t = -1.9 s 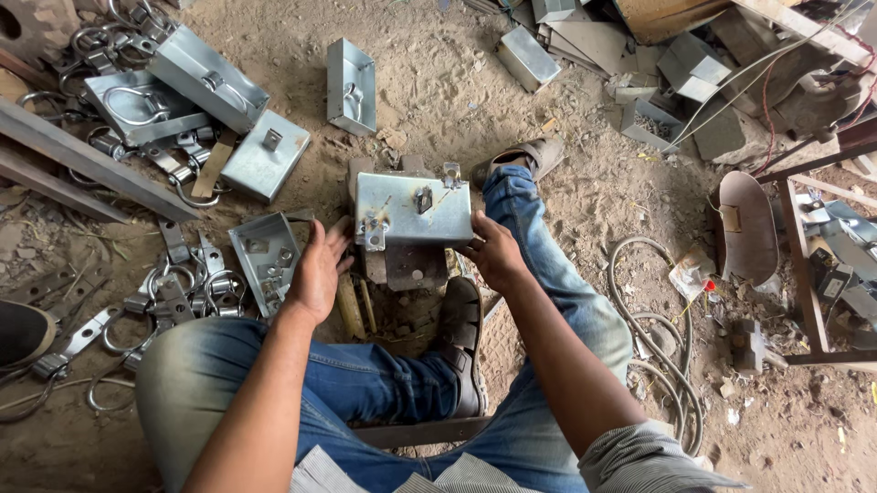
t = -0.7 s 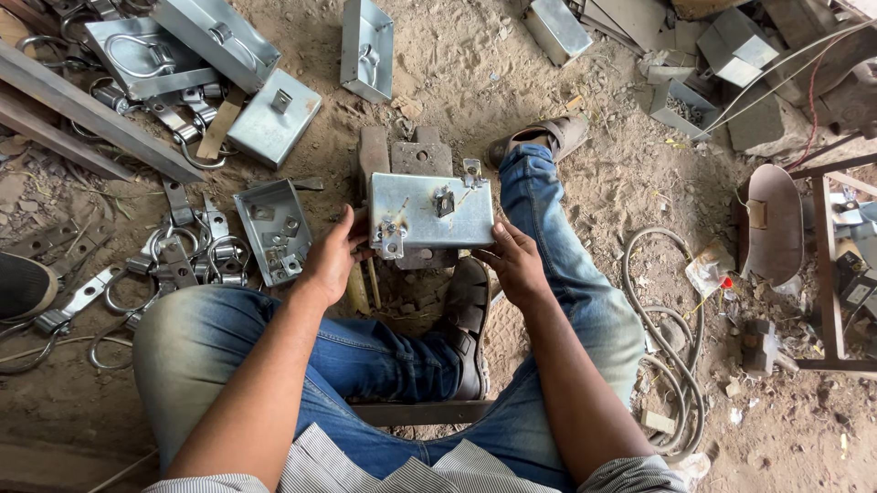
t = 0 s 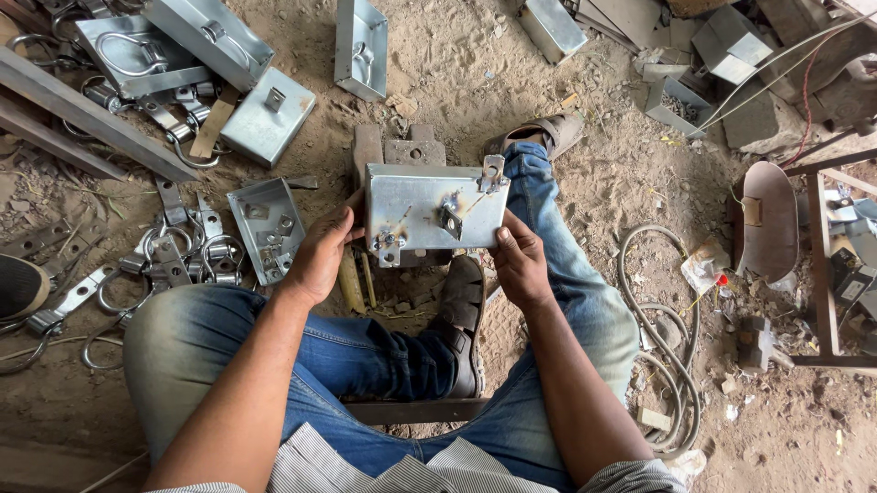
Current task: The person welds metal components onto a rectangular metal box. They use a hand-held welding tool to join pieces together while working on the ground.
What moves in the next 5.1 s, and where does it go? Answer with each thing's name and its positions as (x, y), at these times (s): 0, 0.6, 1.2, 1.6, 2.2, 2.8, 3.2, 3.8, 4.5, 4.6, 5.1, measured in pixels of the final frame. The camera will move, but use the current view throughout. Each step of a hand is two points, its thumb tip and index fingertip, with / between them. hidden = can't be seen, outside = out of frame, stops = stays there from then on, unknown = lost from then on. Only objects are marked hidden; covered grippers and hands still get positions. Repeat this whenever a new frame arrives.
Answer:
galvanized metal box with welded tabs: (436, 208) (434, 207) (431, 206) (423, 204) (423, 203) (423, 204) (423, 202) (420, 197) (420, 197) (420, 197) (415, 187)
left hand: (346, 210)/(367, 192) (345, 210)/(367, 198) (346, 212)/(367, 203) (341, 208)/(363, 211) (337, 205)/(348, 205) (331, 203)/(346, 209) (332, 203)/(331, 201) (318, 207)/(327, 197) (322, 203)/(331, 202) (326, 203)/(333, 206) (330, 200)/(341, 206)
right hand: (501, 228)/(490, 205) (500, 226)/(485, 208) (498, 222)/(483, 206) (489, 215)/(472, 209) (493, 229)/(485, 231) (486, 235)/(480, 236) (489, 235)/(483, 238) (463, 245)/(478, 237) (484, 231)/(485, 227) (492, 223)/(493, 220) (518, 262)/(516, 255)

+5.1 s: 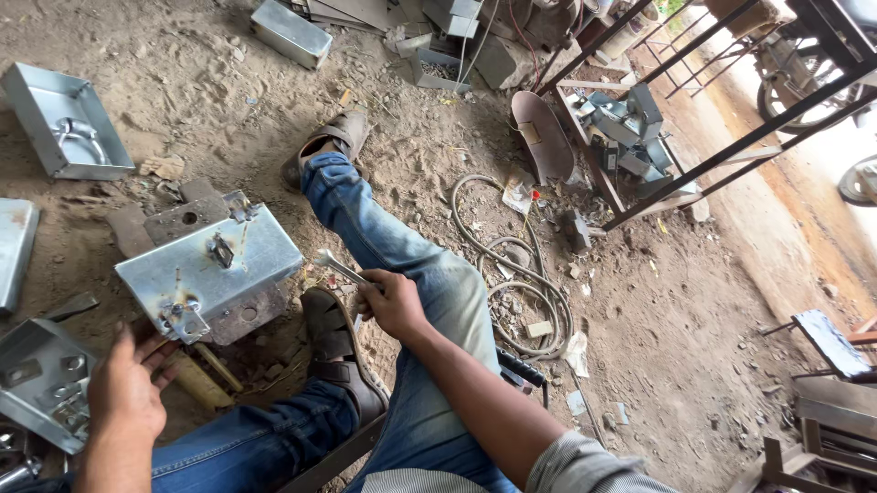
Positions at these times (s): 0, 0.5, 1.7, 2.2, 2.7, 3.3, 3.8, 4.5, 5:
galvanized metal box with welded tabs: (210, 270) (226, 275) (226, 277) (219, 273) (220, 274) (223, 276) (221, 277) (227, 270) (227, 270)
steel open-ended wrench: (348, 271) (293, 296) (234, 313) (269, 255) (235, 285) (237, 272) (325, 241) (326, 282) (326, 282)
left hand: (119, 329)/(142, 326) (150, 326)/(179, 331) (130, 322)/(171, 317) (119, 317)/(165, 313) (114, 317)/(155, 311) (113, 322)/(159, 309) (117, 322)/(157, 309) (90, 336)/(133, 327) (86, 338)/(126, 332)
right hand: (359, 284)/(356, 277) (318, 311)/(308, 298) (263, 295)/(238, 295) (262, 271)/(240, 268) (258, 290)/(224, 290) (252, 289)/(228, 279) (337, 262)/(331, 249) (412, 275)/(408, 260) (537, 349)/(536, 344)

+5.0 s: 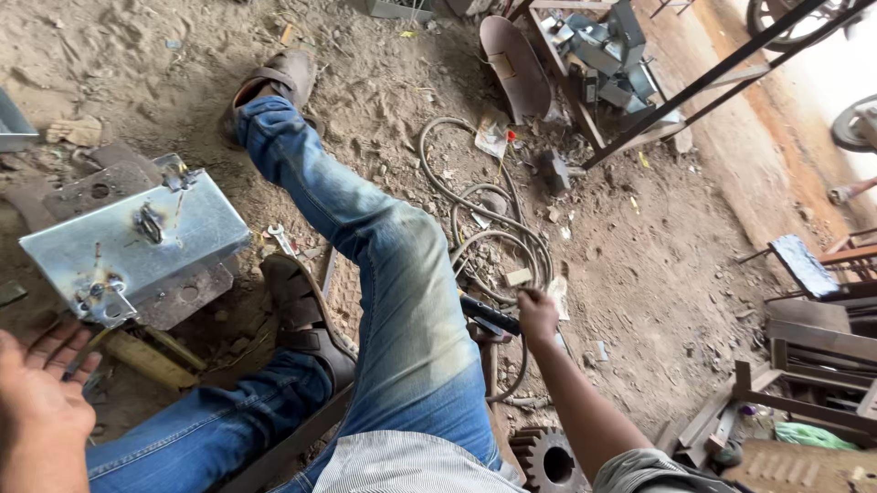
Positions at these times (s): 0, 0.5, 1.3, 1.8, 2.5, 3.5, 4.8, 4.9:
yellow and black welding electrode holder: (491, 316) (478, 306) hidden outside outside outside (94, 362) (95, 360)
left hand: outside/(53, 324) outside/(49, 330) (148, 373)/(188, 363) (243, 377)/(260, 372) (234, 374)/(252, 355) (239, 368)/(261, 352) (251, 358)/(257, 377) (248, 357)/(250, 365)
right hand: (517, 297)/(516, 291) (480, 320)/(484, 295) (483, 285)/(443, 240) (199, 386)/(223, 329) (191, 386)/(224, 329) (190, 387)/(222, 324) (196, 386)/(231, 329) (200, 384)/(229, 326)

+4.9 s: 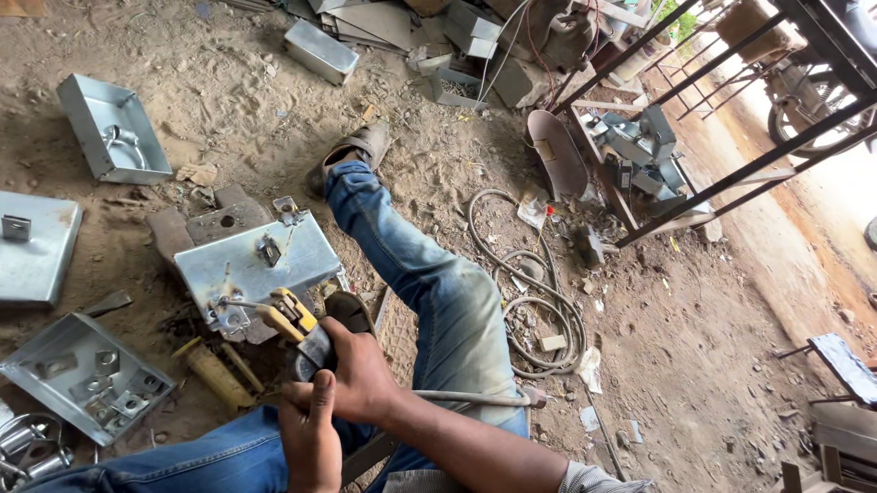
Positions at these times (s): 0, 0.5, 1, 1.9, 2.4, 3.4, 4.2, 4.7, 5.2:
yellow and black welding electrode holder: (304, 337) (322, 326) (316, 331) (317, 330) (313, 330) (316, 331) (312, 335) (325, 333) (326, 334)
left hand: (323, 374)/(320, 383) (341, 370)/(333, 386) (333, 371)/(334, 367) (332, 374)/(332, 357) (333, 370)/(343, 365) (336, 370)/(341, 378) (332, 372)/(318, 349) (343, 373)/(323, 343) (343, 373)/(329, 346)

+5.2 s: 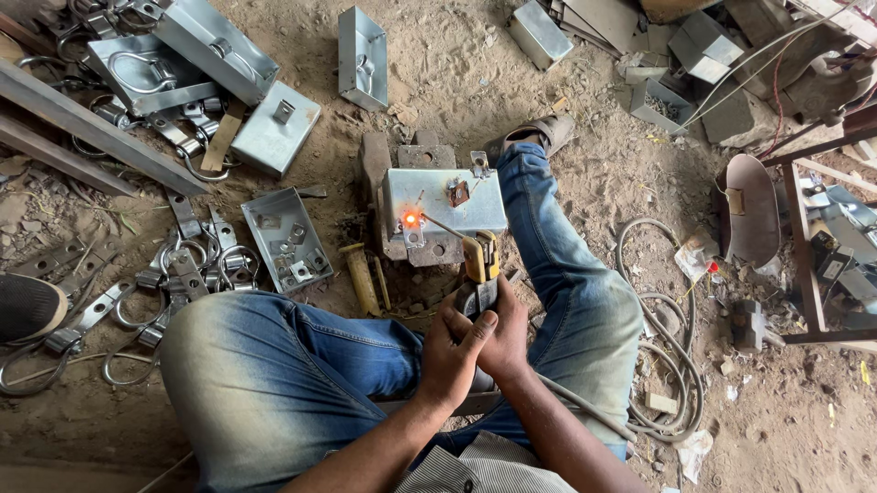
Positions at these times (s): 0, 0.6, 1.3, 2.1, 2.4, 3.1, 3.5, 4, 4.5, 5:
galvanized metal box with welded tabs: (447, 201) (447, 201) (447, 201) (447, 201) (447, 201) (447, 201) (435, 209) (433, 207) (428, 211) (423, 216)
yellow and black welding electrode holder: (484, 278) (489, 280) (700, 329) hidden hidden hidden hidden hidden hidden hidden
left hand: (491, 316)/(478, 290) (495, 319)/(485, 291) (478, 309)/(465, 277) (459, 301)/(461, 291) (443, 292)/(449, 297) (338, 216)/(334, 210) (325, 211)/(332, 211) (325, 213)/(356, 216) (322, 212)/(362, 218) (308, 212)/(357, 223)
right hand: (449, 312)/(473, 286) (452, 313)/(478, 286) (652, 339)/(693, 340) (593, 384)/(594, 356) (609, 363)/(616, 349) (543, 223)/(542, 212) (516, 227)/(494, 224) (505, 229)/(477, 224) (495, 235)/(476, 221) (491, 247)/(480, 218)

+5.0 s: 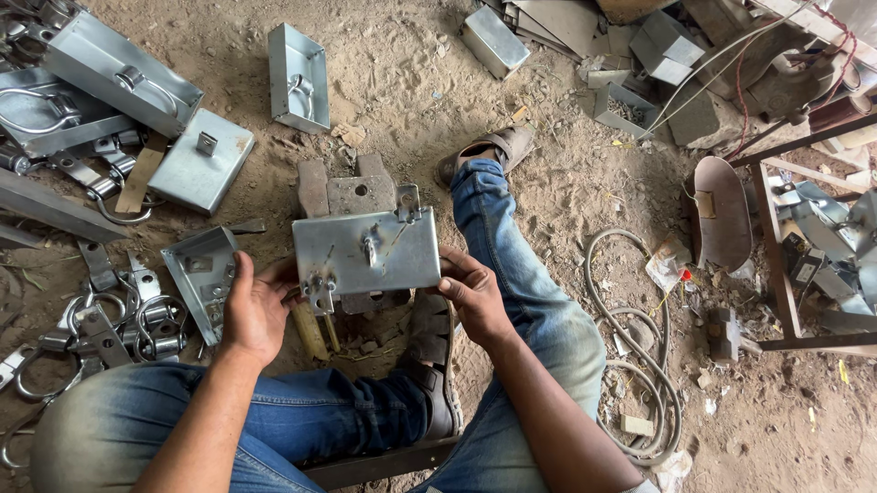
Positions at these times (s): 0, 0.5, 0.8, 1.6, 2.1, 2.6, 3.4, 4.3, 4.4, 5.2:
yellow and black welding electrode holder: hidden hidden hidden hidden hidden hidden (715, 353) (482, 276) stops
left hand: (238, 256)/(300, 260) (225, 255)/(288, 257) (227, 256)/(287, 258) (236, 255)/(288, 253) (249, 254)/(265, 249) (207, 254)/(240, 281) (196, 262)/(225, 285) (197, 257)/(221, 276) stops
right hand: (441, 282)/(432, 249) (431, 308)/(432, 258) (432, 306)/(433, 257) (434, 277)/(422, 260) (471, 261)/(468, 241) (587, 381)/(586, 375) (749, 345)/(705, 340) (457, 286)/(474, 277) stops

